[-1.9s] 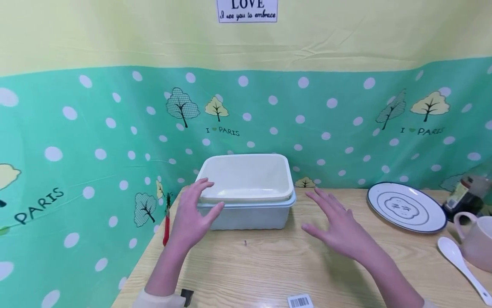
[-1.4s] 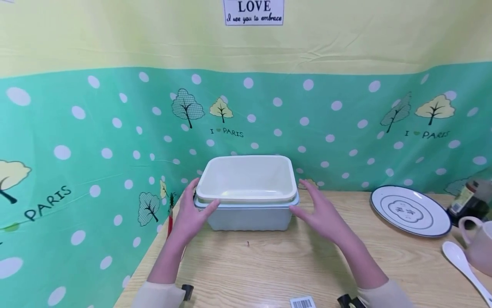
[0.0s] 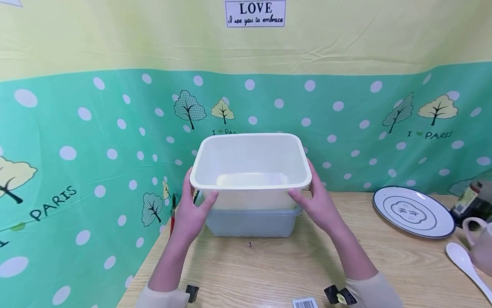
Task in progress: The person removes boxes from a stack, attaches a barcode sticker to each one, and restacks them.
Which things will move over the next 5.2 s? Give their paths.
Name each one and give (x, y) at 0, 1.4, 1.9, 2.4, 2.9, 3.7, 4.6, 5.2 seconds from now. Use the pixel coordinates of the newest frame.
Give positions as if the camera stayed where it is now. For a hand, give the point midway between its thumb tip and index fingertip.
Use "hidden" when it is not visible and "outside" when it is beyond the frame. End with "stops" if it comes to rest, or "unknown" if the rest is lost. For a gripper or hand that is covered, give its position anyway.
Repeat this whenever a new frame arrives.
white plastic box: (251, 171) (360, 174) (387, 183) (393, 199) (380, 214) (366, 218) stops
left hand: (201, 178) (290, 172) (310, 177) (320, 188) (319, 205) (309, 206) (299, 215) (280, 235)
right hand: (294, 172) (415, 184) (448, 195) (450, 209) (431, 221) (417, 228) (443, 224) (408, 244)

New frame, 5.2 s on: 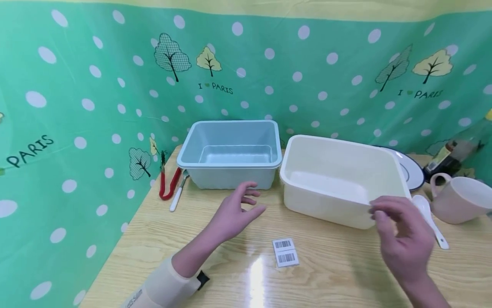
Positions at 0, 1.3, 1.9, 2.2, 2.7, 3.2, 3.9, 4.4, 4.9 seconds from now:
barcode sticker: (283, 244) (284, 246) (282, 227) (284, 222) (286, 223) (283, 230) (286, 233) (290, 230) (293, 226)
barcode sticker: (287, 258) (285, 261) (282, 242) (283, 238) (285, 236) (286, 241) (289, 247) (288, 246) (286, 244)
pale blue sticker backing sheet: (285, 252) (285, 254) (282, 236) (284, 231) (285, 232) (285, 238) (288, 243) (287, 240) (286, 236)
left hand: (259, 196) (275, 248) (274, 236) (276, 232) (279, 231) (283, 234) (285, 238) (282, 233) (279, 231)
right hand: (376, 207) (286, 251) (286, 236) (286, 232) (283, 231) (280, 234) (282, 234) (288, 230) (292, 226)

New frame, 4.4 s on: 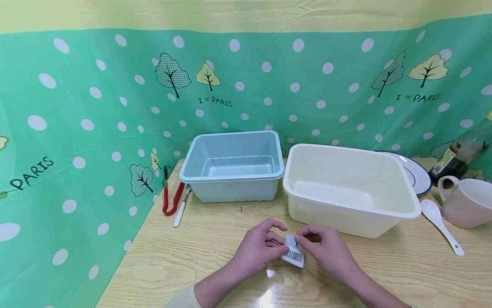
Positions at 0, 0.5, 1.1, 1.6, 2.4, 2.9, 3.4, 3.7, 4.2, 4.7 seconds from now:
barcode sticker: (295, 240) (298, 236) (297, 236) (297, 240) (290, 257) (298, 260) (295, 242) (289, 231) (300, 229) (314, 223)
barcode sticker: (294, 257) (291, 255) (288, 257) (284, 260) stops
left hand: (286, 243) (284, 241) (280, 242) (277, 246) (286, 247) (290, 253) (283, 240) (278, 232) (289, 231) (304, 224)
right hand: (292, 240) (297, 236) (301, 234) (302, 232) (293, 248) (291, 252) (297, 238) (299, 235) (308, 235) (321, 231)

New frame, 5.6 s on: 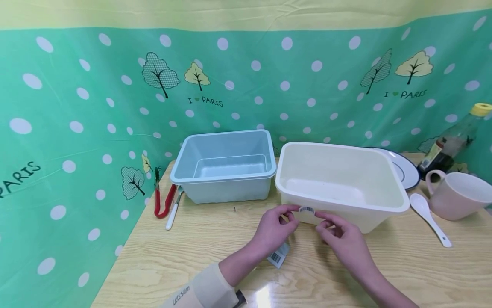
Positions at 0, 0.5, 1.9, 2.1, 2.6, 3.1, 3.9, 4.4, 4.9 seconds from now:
pale blue sticker backing sheet: (281, 252) (281, 252) (281, 252) (281, 252) (281, 252) (281, 252) (274, 249) (276, 249) (278, 242)
left hand: (299, 217) (294, 216) (299, 219) (297, 219) (291, 223) (274, 225) (270, 243) (271, 244) (274, 238)
right hand: (315, 223) (316, 221) (311, 223) (313, 224) (305, 229) (293, 231) (285, 246) (283, 245) (283, 242)

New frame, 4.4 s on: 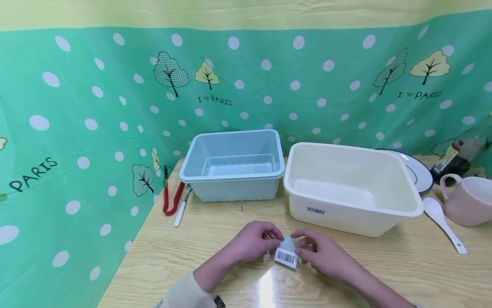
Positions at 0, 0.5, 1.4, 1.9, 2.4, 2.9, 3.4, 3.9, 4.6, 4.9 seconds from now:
barcode sticker: (286, 258) (290, 250) (290, 252) (292, 254) (292, 253) (288, 246) (285, 248) (287, 248) (289, 247) (291, 247)
pale blue sticker backing sheet: (287, 251) (290, 244) (290, 247) (291, 248) (291, 242) (287, 235) (279, 238) (276, 240) (274, 244) (274, 244)
left hand: (279, 245) (282, 238) (286, 235) (287, 236) (288, 236) (279, 231) (268, 230) (267, 234) (286, 243) (287, 249)

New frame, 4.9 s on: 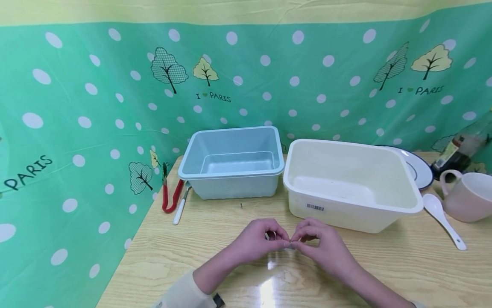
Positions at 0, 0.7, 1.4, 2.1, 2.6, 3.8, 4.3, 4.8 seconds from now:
barcode sticker: (291, 245) (289, 236) (287, 225) (264, 212) (251, 199) (249, 184) stops
left hand: (287, 246) (281, 233) (276, 223) (253, 216) (241, 205) (241, 197) stops
right hand: (291, 248) (295, 232) (295, 231) (270, 217) (257, 206) (251, 196) (253, 195) (256, 194)

